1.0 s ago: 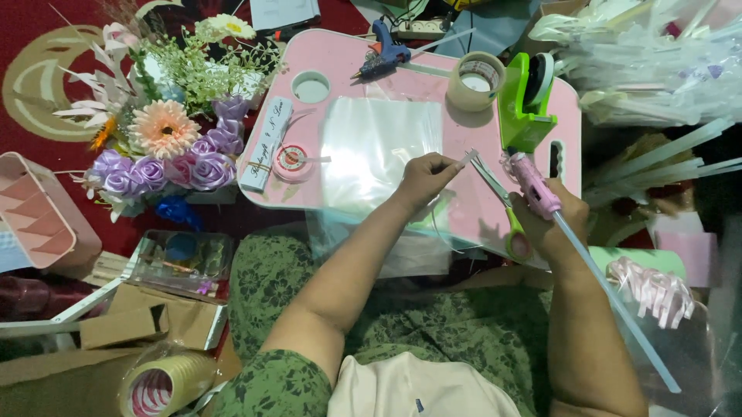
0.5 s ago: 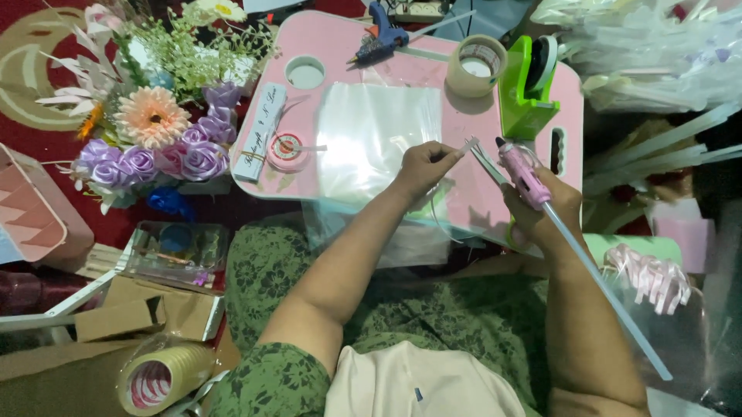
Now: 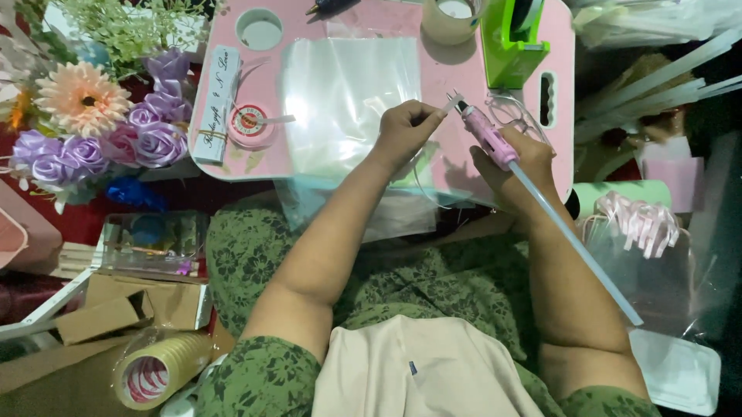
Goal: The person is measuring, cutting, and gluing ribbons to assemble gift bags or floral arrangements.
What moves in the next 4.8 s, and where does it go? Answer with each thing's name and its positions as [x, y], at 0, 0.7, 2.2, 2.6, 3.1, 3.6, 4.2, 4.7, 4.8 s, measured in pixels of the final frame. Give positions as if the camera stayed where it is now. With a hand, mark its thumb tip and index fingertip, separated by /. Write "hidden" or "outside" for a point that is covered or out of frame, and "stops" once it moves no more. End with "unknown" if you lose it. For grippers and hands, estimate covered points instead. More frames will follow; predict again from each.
pink hot glue gun: [488, 134] [493, 126] [484, 131] [506, 123] [619, 89] [571, 73] [553, 74] [553, 84] [553, 84]
strip of pale pink ribbon: [442, 114] [443, 118] [441, 119] [446, 113] [446, 114] [444, 108] [436, 106] [429, 107] [426, 111]
right hand: [467, 154]/[487, 147] [481, 146]/[495, 145] [475, 148]/[492, 149] [496, 140]/[512, 142] [585, 110]/[597, 112] [554, 89]/[555, 93] [545, 80]/[548, 95] [435, 100]/[441, 115] [436, 98]/[440, 112]

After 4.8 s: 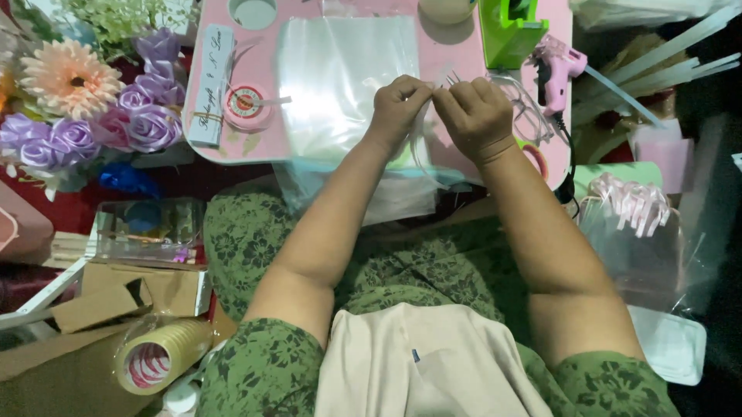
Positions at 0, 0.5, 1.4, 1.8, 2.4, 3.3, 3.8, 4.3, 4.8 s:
strip of pale pink ribbon: [428, 96] [520, 45] [481, 72] [476, 75] [475, 78] stops
left hand: [433, 88]/[437, 98] [424, 81]/[430, 108] [416, 106]/[415, 106] [420, 111]/[422, 102] [434, 123]/[438, 108] [439, 125]/[437, 111] [438, 122]/[431, 84] [439, 124]/[430, 87] [433, 124]/[428, 94]
right hand: [440, 82]/[444, 96] [506, 56]/[514, 56] [457, 86]/[465, 94] [456, 87]/[461, 98] [460, 91]/[464, 103] [463, 91]/[472, 95] [445, 112]/[447, 101] stops

